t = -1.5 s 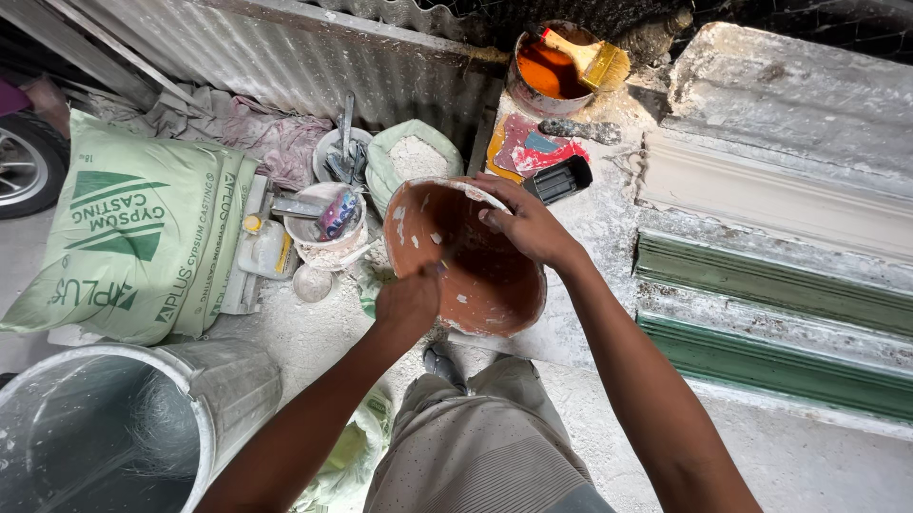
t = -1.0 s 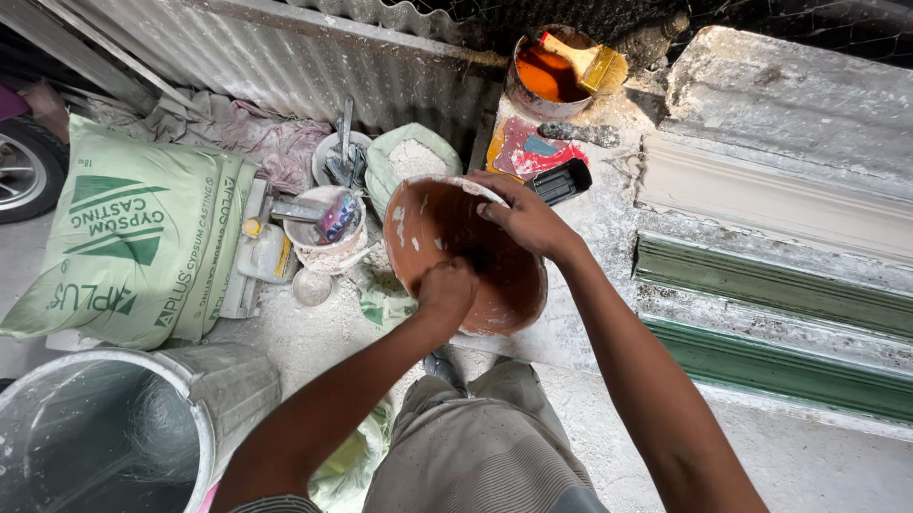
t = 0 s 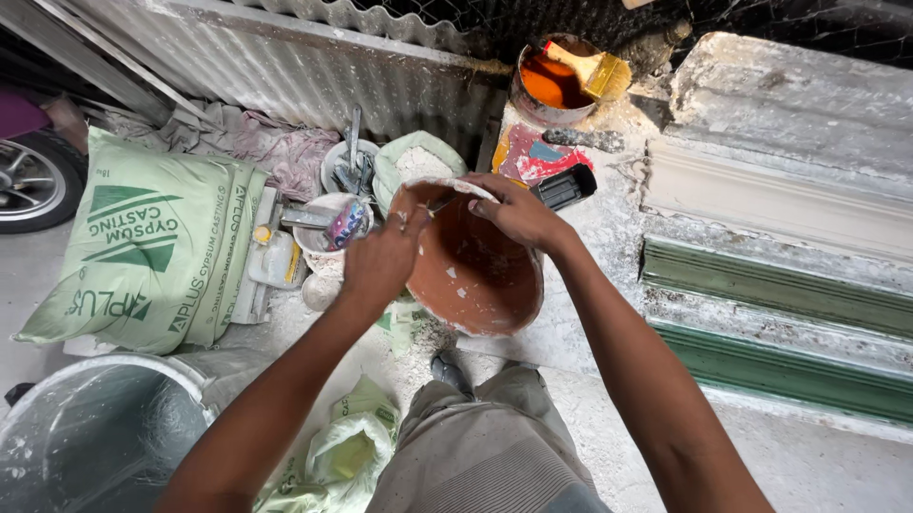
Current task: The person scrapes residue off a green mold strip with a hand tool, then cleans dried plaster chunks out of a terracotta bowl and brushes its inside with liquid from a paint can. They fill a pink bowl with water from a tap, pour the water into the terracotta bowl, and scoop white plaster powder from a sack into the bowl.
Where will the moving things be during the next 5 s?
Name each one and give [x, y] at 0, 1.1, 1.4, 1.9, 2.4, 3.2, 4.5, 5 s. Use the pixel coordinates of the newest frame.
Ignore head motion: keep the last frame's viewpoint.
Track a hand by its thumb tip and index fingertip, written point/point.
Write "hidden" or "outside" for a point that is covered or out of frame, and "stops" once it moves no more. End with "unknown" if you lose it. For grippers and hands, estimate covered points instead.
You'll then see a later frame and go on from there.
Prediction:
terracotta bowl: [468, 256] [469, 261] [475, 262] [473, 261] [508, 255] [406, 154] [541, 301] [537, 300]
purple-handled scraper: [428, 209] [394, 224] [407, 274] [444, 234] [484, 268] hidden [564, 150] [564, 150]
wooden-handled paintbrush: [589, 68] [589, 68] [589, 68] [589, 68] [589, 68] hidden [609, 57] [597, 21]
left hand: [402, 235]/[410, 214] [358, 250]/[372, 234] [392, 286]/[395, 269] [427, 267]/[425, 254] [467, 292]/[466, 272] [415, 212]/[407, 188] [570, 67]/[548, 78] [568, 48]/[553, 44]
right hand: [476, 206]/[461, 180] [478, 212]/[463, 188] [486, 213]/[471, 188] [486, 214]/[473, 187] [554, 233]/[547, 201] [472, 218]/[462, 197] [621, 299]/[608, 271] [613, 300]/[603, 273]

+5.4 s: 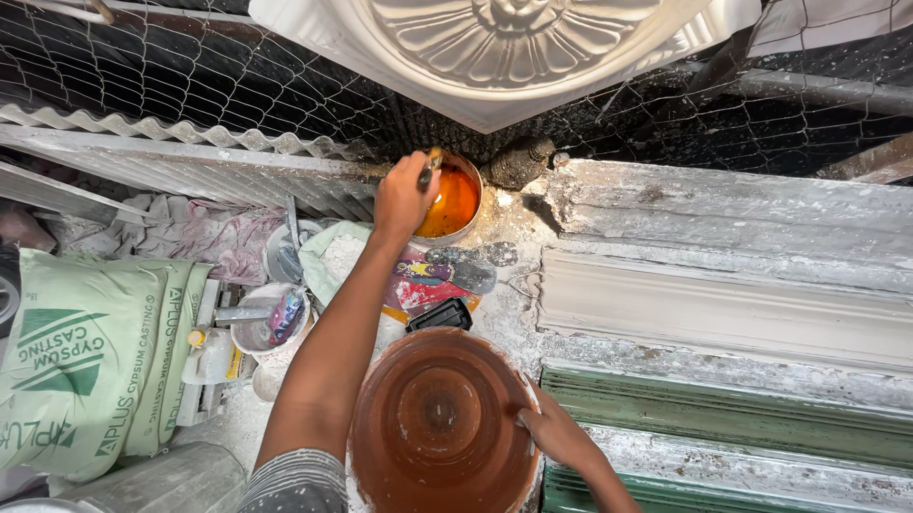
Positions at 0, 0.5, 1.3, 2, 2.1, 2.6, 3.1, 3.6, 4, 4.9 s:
terracotta bowl: [447, 420] [446, 406] [400, 414] [407, 439] [409, 458] [401, 452] [408, 447] [399, 436] [391, 428] [397, 435]
wooden-handled paintbrush: [429, 174] [348, 186] [346, 355] [344, 506] outside [409, 483] [401, 475] [411, 447] [384, 417] [361, 435]
left hand: [441, 173]/[431, 163] [348, 156]/[333, 144] [434, 401]/[431, 386] [431, 455]/[435, 431] [414, 433]/[419, 413] [477, 441]/[479, 436] [450, 422]/[471, 420] [440, 391]/[443, 385] [421, 409]/[415, 403] [389, 400]/[378, 386]
right hand: [523, 412]/[523, 375] [518, 411]/[508, 399] [461, 475]/[468, 420] [466, 458]/[488, 401] [452, 442]/[470, 389] [439, 410]/[436, 373] [422, 383]/[413, 357] [396, 369]/[392, 347] [389, 352]/[389, 346] [403, 355]/[404, 338]

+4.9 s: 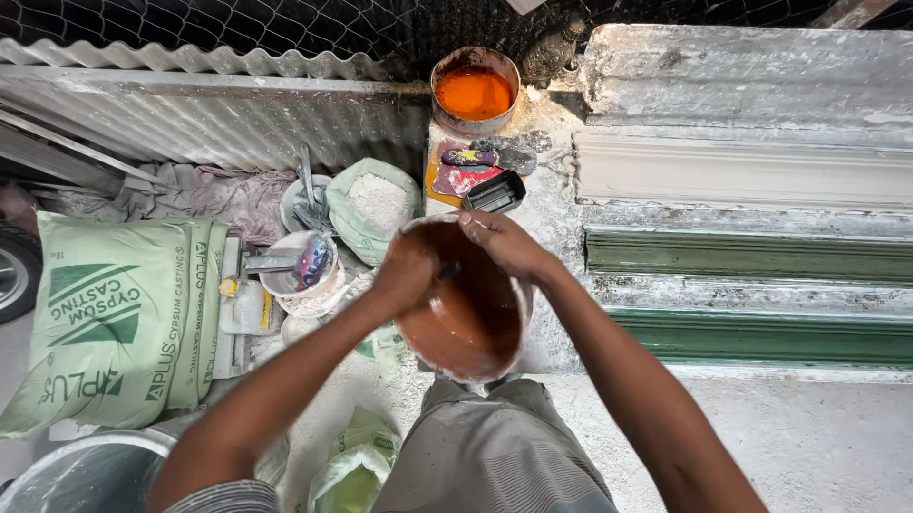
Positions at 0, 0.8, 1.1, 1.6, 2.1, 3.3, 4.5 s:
terracotta bowl: [461, 298] [473, 315] [472, 323] [476, 319] [469, 316] [628, 434] outside
wooden-handled paintbrush: [445, 272] [450, 286] [463, 294] [482, 305] [440, 313] [497, 78] hidden
left hand: [444, 281]/[431, 271] [514, 303]/[506, 307] [482, 291]/[465, 309] [471, 297]/[469, 298] [437, 317]/[423, 310] [520, 69]/[518, 71] [872, 476]/[853, 462]
right hand: [463, 219]/[456, 217] [491, 247]/[478, 234] [486, 261]/[468, 250] [482, 259]/[463, 247] [506, 252]/[485, 243] [660, 499]/[673, 474] outside

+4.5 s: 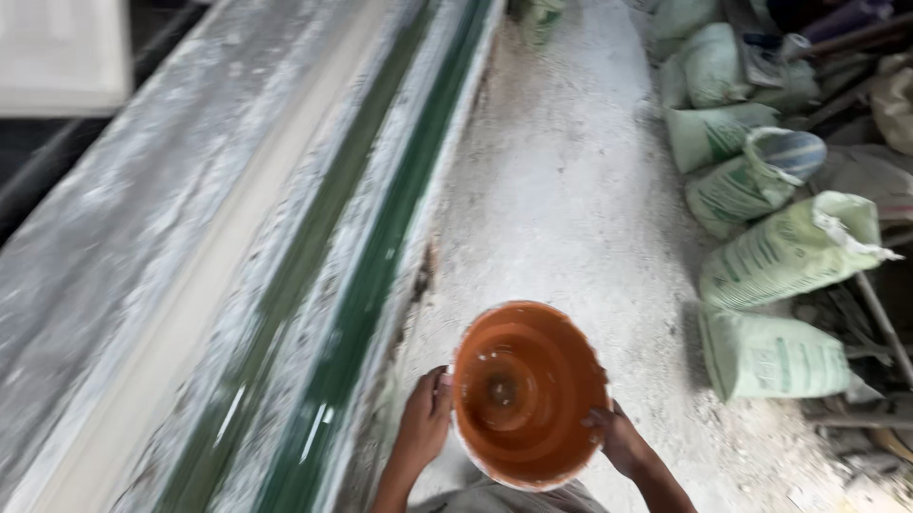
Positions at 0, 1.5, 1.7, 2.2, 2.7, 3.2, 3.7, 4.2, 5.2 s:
terracotta bowl: [529, 393] [628, 31] [630, 6] outside outside outside outside outside outside
left hand: [443, 377]/[443, 367] [592, 12]/[583, 13] outside outside outside outside outside outside outside
right hand: [585, 406]/[578, 396] [663, 52]/[664, 53] [664, 17]/[667, 16] outside outside outside outside outside outside

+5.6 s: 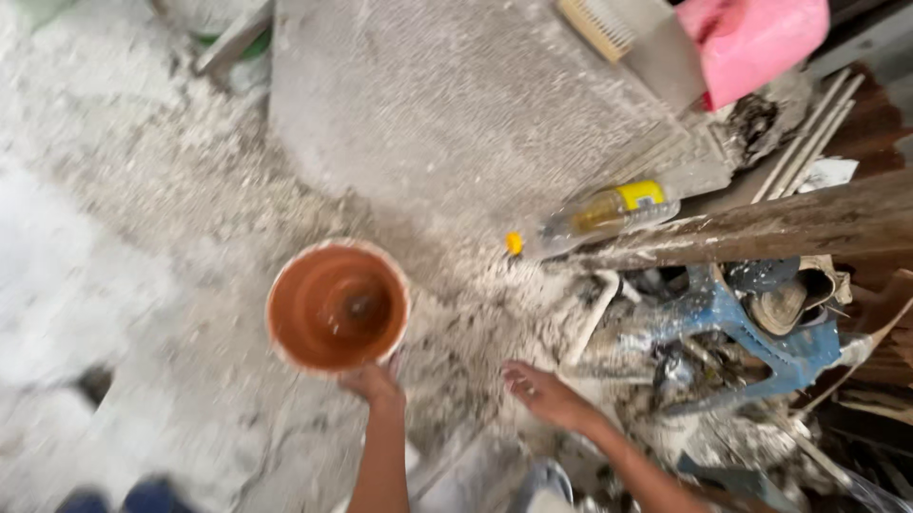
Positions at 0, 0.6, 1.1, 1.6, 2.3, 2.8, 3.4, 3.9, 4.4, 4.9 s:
terracotta bowl: [338, 308] [439, 357] stops
pink bowl with handle: [756, 40] [756, 40] [634, 31] [533, 339] [555, 307] [566, 314] [565, 325] [565, 326] [568, 325] [572, 329]
black tap handle: hidden [672, 362] [672, 362] [654, 344] stops
left hand: [364, 334]/[336, 342] [719, 83]/[776, 36] [522, 176]/[536, 123] [499, 375]/[487, 370] [532, 343]/[515, 345] [542, 352]/[520, 359] [540, 360]/[522, 371] [539, 360]/[519, 375] [541, 359]/[523, 372] [546, 364]/[528, 374]
right hand: [503, 383]/[496, 360] [605, 422]/[582, 402] [626, 382]/[636, 349] [620, 330]/[624, 316] [644, 335]/[632, 312] [649, 335]/[631, 310] stops

